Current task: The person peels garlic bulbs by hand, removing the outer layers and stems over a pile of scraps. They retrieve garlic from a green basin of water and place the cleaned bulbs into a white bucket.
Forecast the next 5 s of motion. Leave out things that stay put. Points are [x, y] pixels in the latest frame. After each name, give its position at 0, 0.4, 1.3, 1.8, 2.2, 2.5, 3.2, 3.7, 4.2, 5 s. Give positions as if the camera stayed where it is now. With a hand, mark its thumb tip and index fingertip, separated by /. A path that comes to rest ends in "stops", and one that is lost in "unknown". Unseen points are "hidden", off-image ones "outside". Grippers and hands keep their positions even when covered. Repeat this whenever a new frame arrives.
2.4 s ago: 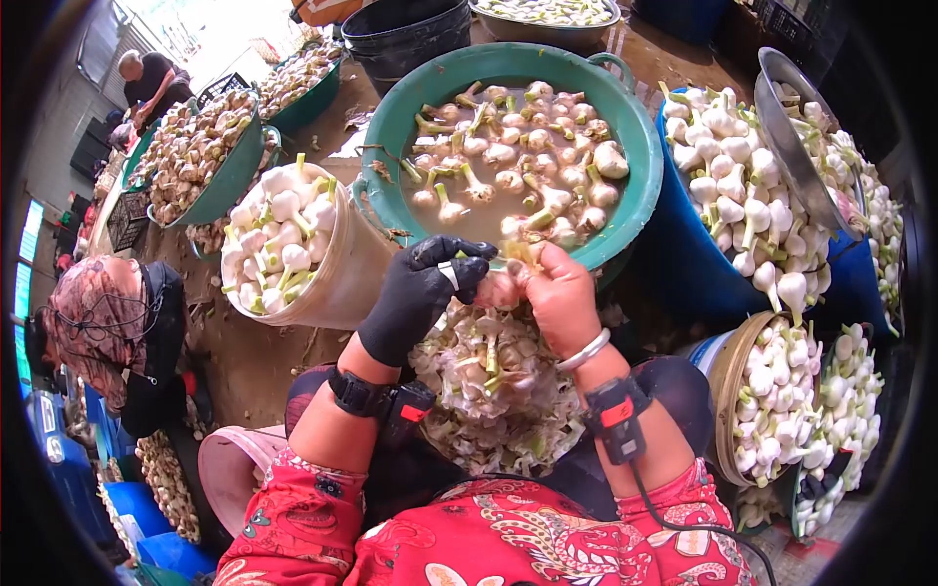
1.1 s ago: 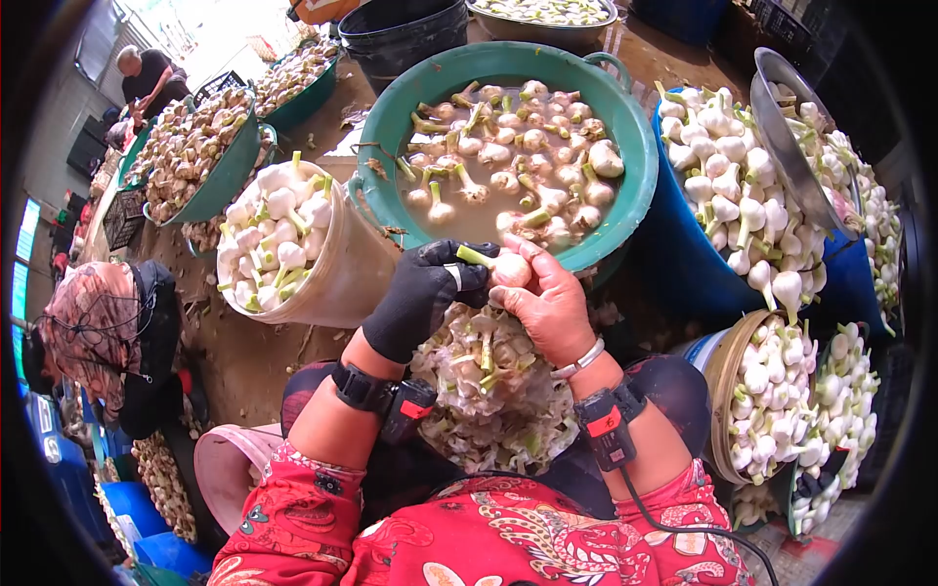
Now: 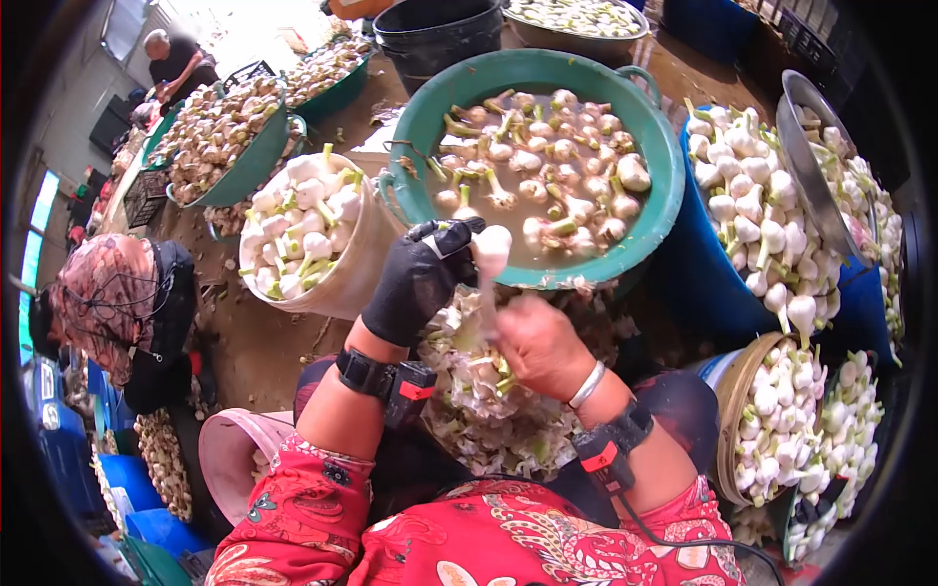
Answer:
garlic bulb with thin green stem: [492, 245] [503, 287] hidden hidden hidden hidden hidden hidden hidden hidden
large garlic bulb with thick stem: hidden hidden hidden [568, 245] [546, 271] [528, 279] [544, 283] [566, 288] [525, 343] [454, 234]
left hand: [467, 257]/[487, 230] [483, 260]/[492, 265] [443, 204]/[452, 189] [551, 249]/[549, 236] [519, 245]/[529, 243] [490, 257]/[503, 260] [507, 266]/[518, 262] [517, 291]/[525, 263] [499, 289]/[511, 256] [431, 256]/[436, 241]
right hand: [504, 335]/[503, 328] [504, 307]/[529, 269] [500, 330]/[490, 323] [653, 235]/[652, 234] [529, 306]/[555, 232] [519, 301]/[531, 245] [552, 282]/[545, 245] [595, 251]/[552, 264] [549, 299]/[500, 312] [604, 293]/[581, 255]

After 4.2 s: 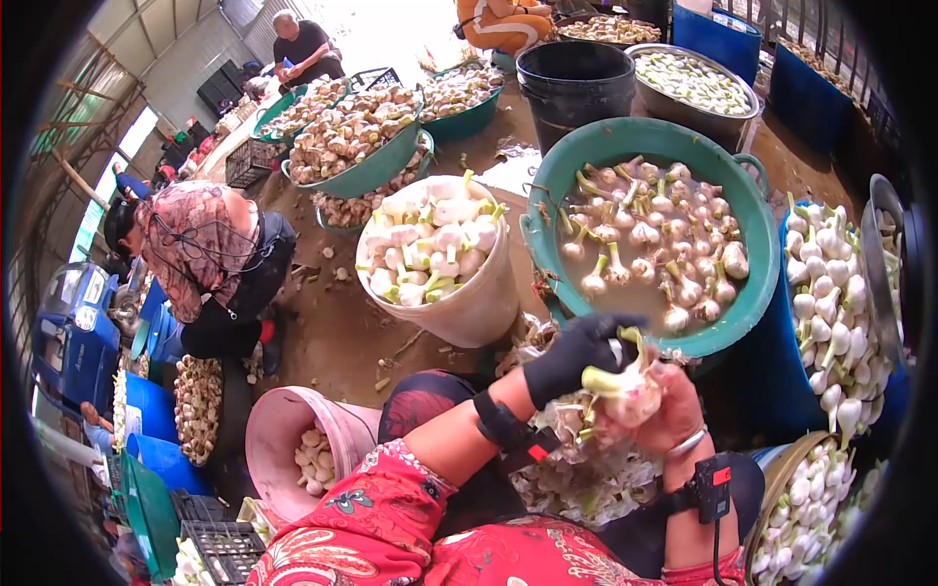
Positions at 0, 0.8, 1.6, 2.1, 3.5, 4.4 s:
large garlic bulb with thick stem: [632, 397] [593, 289] [613, 373] [599, 295] hidden hidden
left hand: [620, 346]/[635, 320] [569, 304]/[575, 291] [623, 359]/[624, 348] [586, 315]/[587, 278] [597, 278]/[608, 263] [680, 325]/[688, 310]
right hand: [663, 363]/[619, 366] [709, 366]/[698, 331] [639, 388]/[650, 383] [707, 374]/[702, 369] [647, 385]/[647, 387] [680, 355]/[706, 301]

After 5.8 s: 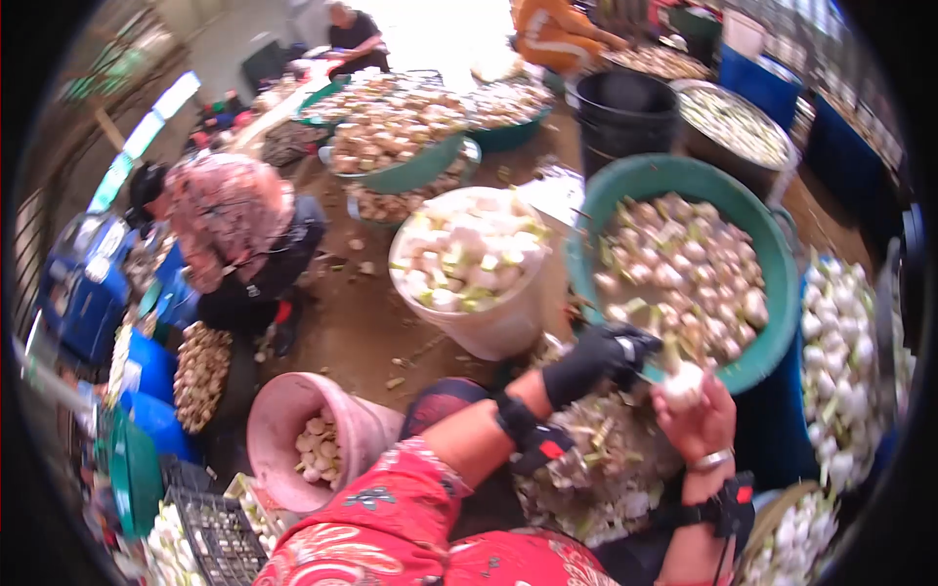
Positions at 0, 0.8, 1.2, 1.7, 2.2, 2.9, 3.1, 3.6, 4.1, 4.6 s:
round garlic bulb with stem: [682, 384] [654, 353] [626, 304] hidden hidden hidden hidden hidden hidden hidden
garlic bulb with long stem: hidden hidden hidden hidden [656, 343] [654, 344] [696, 360] [686, 370] [680, 376] [674, 395]
left hand: [646, 346]/[656, 345] [649, 353]/[658, 332] [596, 297]/[606, 281] [436, 230]/[441, 214] [642, 329]/[659, 323] [640, 337]/[640, 331] [670, 345]/[673, 341] [673, 350]/[680, 349] [661, 362]/[674, 352] [655, 364]/[667, 357]
right hand: [711, 370]/[672, 366] [615, 448]/[623, 443] [666, 387]/[666, 391] [671, 372]/[671, 366] [731, 361]/[728, 357] [713, 374]/[713, 365] [696, 376]/[712, 340] [675, 383]/[693, 350] [688, 374]/[681, 358] [704, 378]/[669, 372]

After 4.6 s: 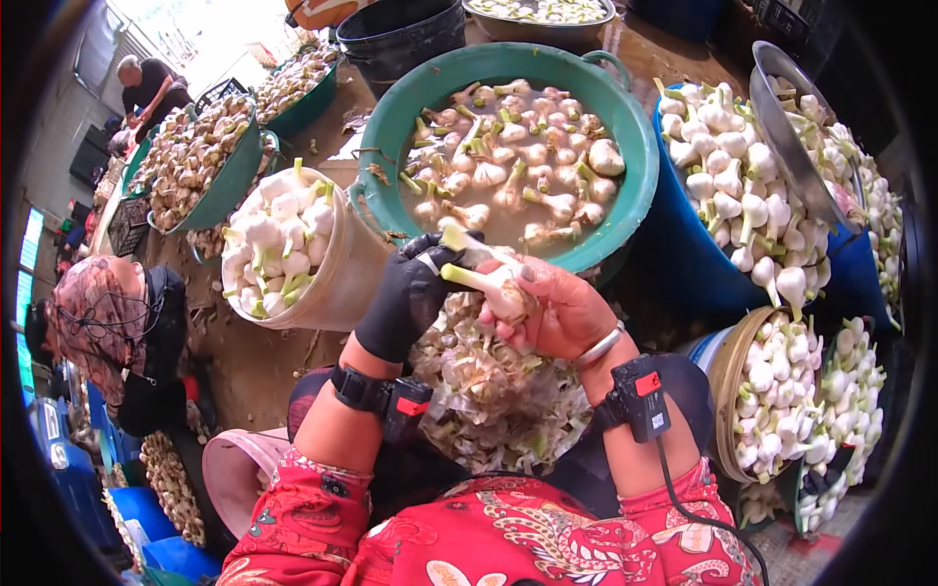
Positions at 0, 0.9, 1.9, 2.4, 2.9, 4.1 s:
garlic bulb with long stem: [506, 297] [496, 270] [511, 268] [508, 287] [430, 244] [313, 267]
left hand: [465, 273]/[477, 259] [465, 259]/[472, 235] [478, 264]/[489, 252] [484, 274]/[497, 253] [422, 251]/[424, 221] [292, 283]/[298, 276]
right hand: [528, 265]/[485, 274] [503, 292]/[511, 242] [524, 260]/[509, 252] [522, 266]/[505, 267] [522, 353]/[520, 344] [469, 279]/[483, 285]

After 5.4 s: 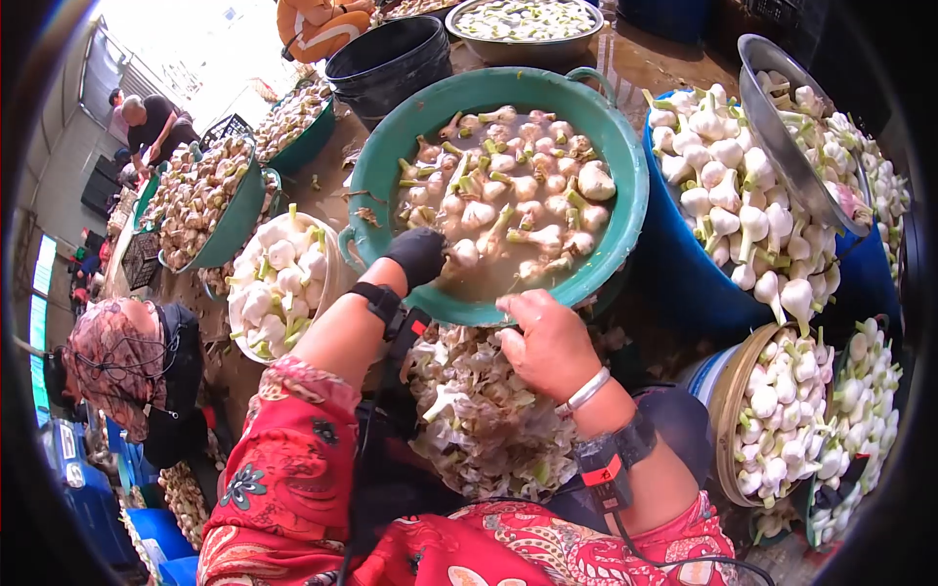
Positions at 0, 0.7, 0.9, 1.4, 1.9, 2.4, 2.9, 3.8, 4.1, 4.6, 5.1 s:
small garlic bulb with stem: [462, 253] [483, 317] [486, 318] [479, 329] [473, 349] [386, 280] [461, 314] hidden hidden hidden hidden
pinkish garlic bulb with stem: hidden hidden hidden hidden hidden hidden hidden hidden hidden [444, 266] [481, 341]
left hand: [440, 260]/[443, 254] [446, 308]/[463, 308] [442, 312]/[461, 313] [449, 334]/[459, 321] [439, 340]/[457, 316] [380, 301]/[385, 277] [443, 338]/[448, 298] [245, 345]/[243, 333] [350, 275]/[362, 261] [434, 269]/[434, 263] [413, 328]/[425, 301]
right hand: [508, 337]/[503, 312] [475, 329]/[483, 294] [479, 328]/[485, 295] [484, 320]/[471, 315] [481, 328]/[469, 321] [492, 352]/[481, 354] [475, 347]/[479, 333] [457, 388]/[453, 378] [480, 359]/[463, 346] [502, 330]/[496, 306] [478, 347]/[472, 316]

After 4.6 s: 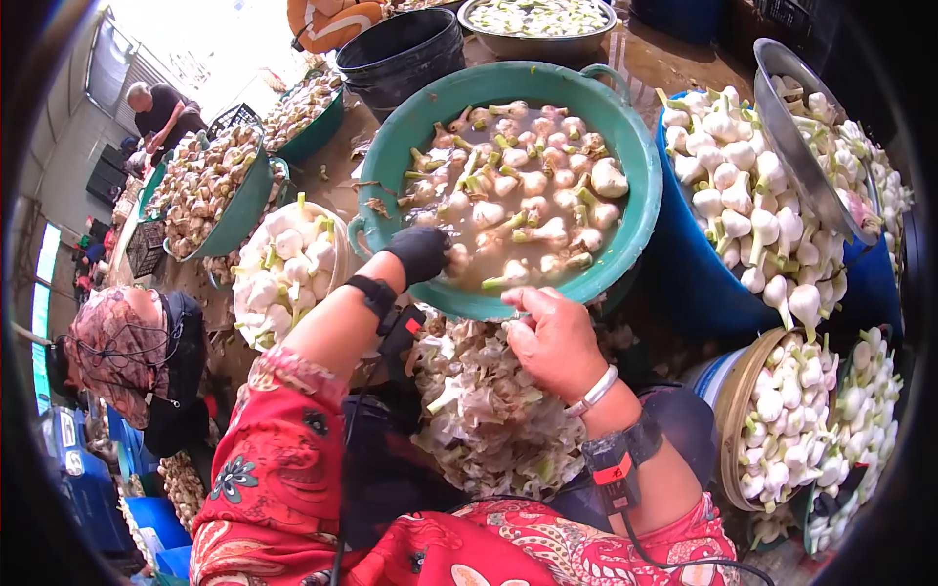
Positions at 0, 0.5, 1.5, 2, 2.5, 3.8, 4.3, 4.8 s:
pinkish garlic bulb with stem: [454, 259] [494, 336] [496, 311] [490, 314] [487, 337] [475, 317] stops
left hand: [444, 262]/[444, 256] [425, 321]/[437, 294] [463, 322]/[478, 304] [462, 324]/[469, 321] [464, 342]/[472, 334] [462, 329]/[479, 292] [460, 329]/[477, 296] [481, 341]/[483, 288]
right hand: [515, 325]/[509, 301] [490, 342]/[485, 311] [497, 325]/[501, 280] [507, 293]/[493, 309] [490, 336]/[485, 324] [494, 328]/[490, 295] [520, 312]/[515, 313] [505, 321]/[499, 305]

